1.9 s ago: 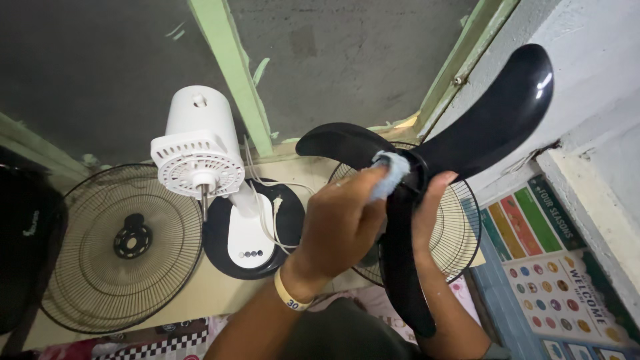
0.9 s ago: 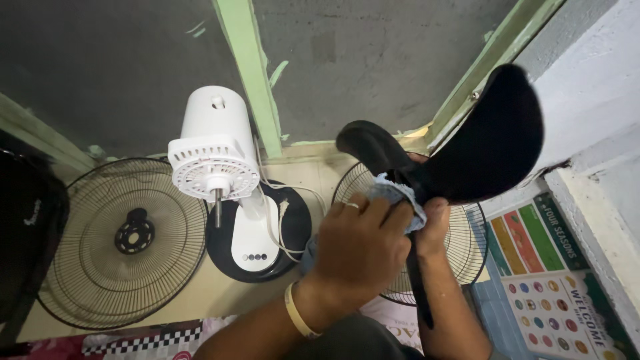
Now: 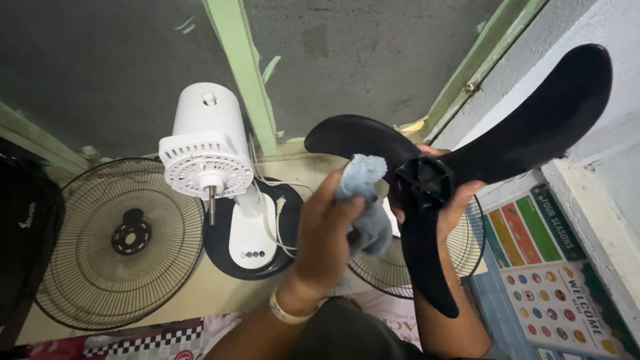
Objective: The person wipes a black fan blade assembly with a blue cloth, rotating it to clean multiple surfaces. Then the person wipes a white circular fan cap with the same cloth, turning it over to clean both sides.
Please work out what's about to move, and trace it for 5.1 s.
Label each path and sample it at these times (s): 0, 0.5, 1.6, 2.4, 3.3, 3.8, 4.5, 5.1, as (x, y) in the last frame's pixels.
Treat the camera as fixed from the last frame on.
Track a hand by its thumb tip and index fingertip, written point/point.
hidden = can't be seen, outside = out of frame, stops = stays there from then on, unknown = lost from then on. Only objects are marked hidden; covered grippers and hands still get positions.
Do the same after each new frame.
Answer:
black three-blade fan propeller: (423, 184) (404, 191) (409, 179) (385, 183) (513, 192) (578, 216) outside (457, 145)
light blue cloth: (365, 200) (377, 201) (390, 211) (391, 213) (336, 244) (332, 247) (397, 263) (409, 278)
left hand: (356, 198)/(375, 193) (409, 216)/(409, 190) (389, 203)/(393, 180) (402, 224)/(414, 183) (299, 222)/(308, 206) (304, 224)/(308, 214) (393, 231)/(400, 222) (387, 197)/(384, 178)
right hand: (483, 192)/(419, 155) (448, 202)/(411, 160) (454, 172)/(412, 162) (450, 168)/(402, 158) (522, 181)/(432, 153) (531, 182)/(460, 167) (584, 215)/(518, 139) (439, 132)/(404, 130)

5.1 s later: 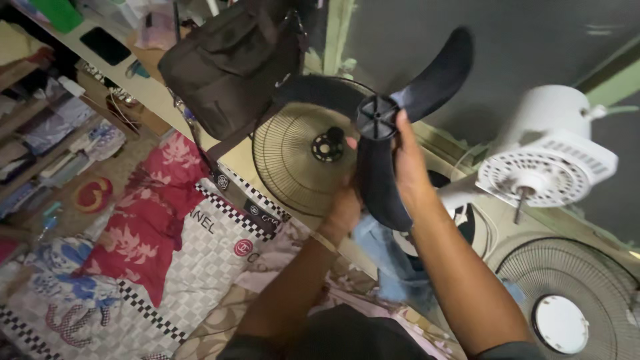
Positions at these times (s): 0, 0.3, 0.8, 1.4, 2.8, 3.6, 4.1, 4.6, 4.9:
black three-blade fan propeller: (378, 118) (366, 139) (354, 150) (336, 153) (138, 243) stops
light blue cloth: (392, 260) (393, 260) (388, 258) (381, 256) (344, 180) (326, 196) (317, 215) (319, 183) (405, 117)
white circular fan cap: (561, 323) (561, 323) (561, 323) (561, 323) (397, 162) (388, 172) (417, 165) (425, 159) (422, 158)
left hand: (367, 183)/(364, 164) (383, 192)/(379, 182) (376, 210)/(367, 196) (367, 221)/(374, 217) (307, 163)/(317, 150) (323, 220)/(330, 199) (296, 196)/(298, 181) (306, 147)/(286, 117) (418, 155)/(409, 111)
right hand: (405, 113)/(372, 114) (379, 126)/(359, 135) (367, 143)/(356, 151) (345, 140)/(344, 151) (402, 161)/(412, 144) (401, 160)/(407, 163) (454, 162)/(421, 139) (490, 155)/(445, 106) (475, 152)/(433, 105)

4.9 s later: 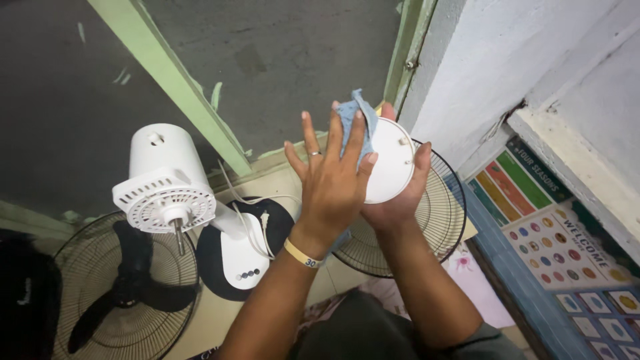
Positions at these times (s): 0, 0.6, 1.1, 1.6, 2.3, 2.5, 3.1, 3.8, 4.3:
light blue cloth: (354, 125) (371, 161) (290, 188) (271, 195) (345, 226) (314, 211) (357, 186) (317, 215) (342, 181)
white circular fan cap: (378, 160) (376, 151) (364, 150) (364, 142) (352, 158) (357, 156) (335, 170) (346, 166) (344, 163)
left hand: (372, 157)/(357, 119) (387, 210)/(395, 191) (236, 152)/(254, 135) (239, 137)/(226, 135) (352, 198)/(357, 193) (304, 169)/(301, 157) (351, 202)/(364, 192) (321, 195)/(324, 182) (353, 211)/(358, 193)
right hand: (429, 144)/(383, 108) (434, 128)/(382, 91) (424, 118)/(357, 89) (419, 117)/(357, 85) (385, 127)/(336, 108) (403, 126)/(341, 109) (370, 136)/(303, 139) (373, 129)/(316, 125) (374, 126)/(314, 125)

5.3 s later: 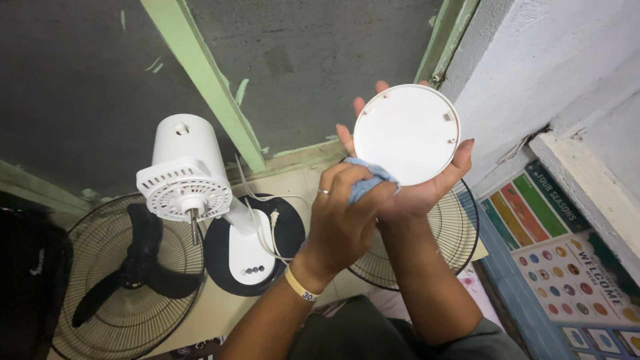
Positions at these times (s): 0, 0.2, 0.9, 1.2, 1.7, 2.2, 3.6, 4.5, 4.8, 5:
light blue cloth: (368, 180) (365, 190) (363, 197) (378, 206) (372, 202) (376, 195) (362, 185) (364, 185) (334, 216) (330, 214)
white circular fan cap: (406, 135) (422, 138) (428, 148) (435, 155) (418, 168) (415, 159) (395, 160) (398, 149) stops
left hand: (376, 201)/(391, 185) (378, 206)/(395, 188) (375, 212)/(390, 199) (385, 224)/(408, 207) (389, 230)/(396, 205) (381, 215)/(391, 197) (361, 206)/(369, 191) (370, 210)/(380, 188) (329, 192)/(334, 179) (325, 184)/(325, 177)
right hand: (470, 145)/(417, 89) (480, 160)/(445, 92) (487, 179)/(464, 96) (479, 195)/(477, 102) (438, 214)/(448, 116) (454, 197)/(437, 102) (454, 157)/(384, 114) (453, 145)/(401, 101) (461, 143)/(403, 100) (461, 141)/(400, 101)

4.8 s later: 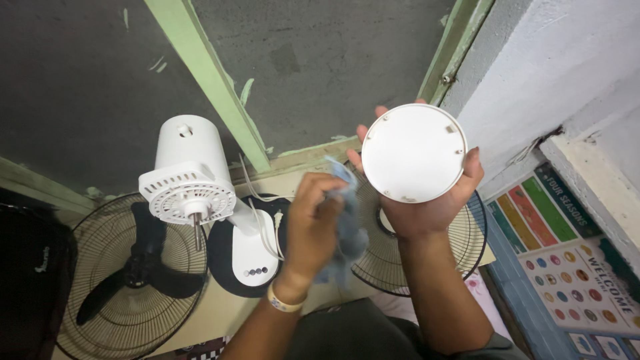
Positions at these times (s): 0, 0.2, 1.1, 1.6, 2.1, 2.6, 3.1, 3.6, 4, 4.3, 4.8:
light blue cloth: (343, 222) (338, 219) (345, 234) (316, 259) (319, 259) (353, 183) (368, 183) (361, 178) (355, 183) (359, 176) (361, 174)
white circular fan cap: (413, 153) (412, 154) (418, 161) (412, 163) (415, 172) (415, 181) (419, 193) (424, 195) (419, 194) (412, 198) (407, 201)
left hand: (338, 197)/(344, 184) (333, 189)/(334, 181) (345, 197)/(349, 194) (396, 229)/(405, 213) (392, 232)/(403, 219) (357, 200)/(366, 170) (364, 212)/(378, 174) (365, 202)/(386, 167) (355, 195)/(385, 168) (370, 200)/(381, 159) (373, 214)/(387, 159)
right hand: (476, 149)/(417, 104) (476, 147)/(413, 105) (481, 156)/(423, 111) (469, 160)/(418, 119) (476, 171)/(419, 122) (476, 195)/(419, 126) (470, 230)/(436, 140) (480, 233)/(449, 143) (479, 224)/(438, 140) (461, 229)/(425, 145) (436, 238)/(426, 154)

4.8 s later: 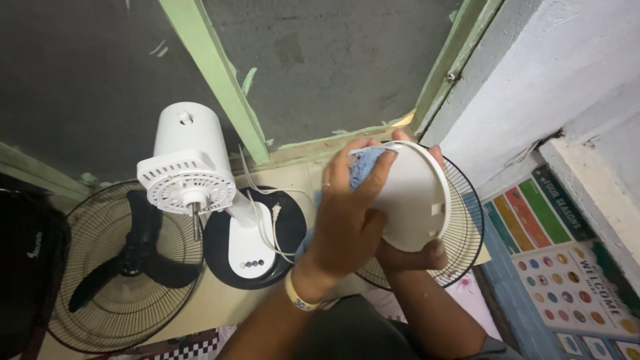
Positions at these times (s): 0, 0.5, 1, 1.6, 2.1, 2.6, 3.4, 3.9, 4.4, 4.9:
light blue cloth: (364, 166) (360, 153) (347, 207) (358, 143) (343, 209) (336, 208) (339, 223) (332, 198) (338, 218) (371, 166)
white circular fan cap: (409, 195) (406, 193) (411, 180) (405, 191) (426, 186) (414, 196) (408, 185) (417, 180) (406, 181) (401, 189)
left hand: (375, 207)/(391, 152) (383, 189)/(378, 149) (352, 148)/(355, 146) (373, 162)/(372, 148) (354, 143)/(357, 138) (359, 161)/(353, 148) (377, 137)/(379, 116) (312, 133)/(307, 122) (344, 161)/(346, 146) (384, 155)/(380, 146)
right hand: (438, 232)/(430, 149) (430, 231)/(417, 139) (466, 201)/(426, 126) (444, 225)/(413, 134) (490, 210)/(441, 128) (473, 220)/(411, 136) (477, 178)/(402, 132) (484, 181)/(413, 125) (451, 202)/(417, 127) (434, 220)/(409, 139)

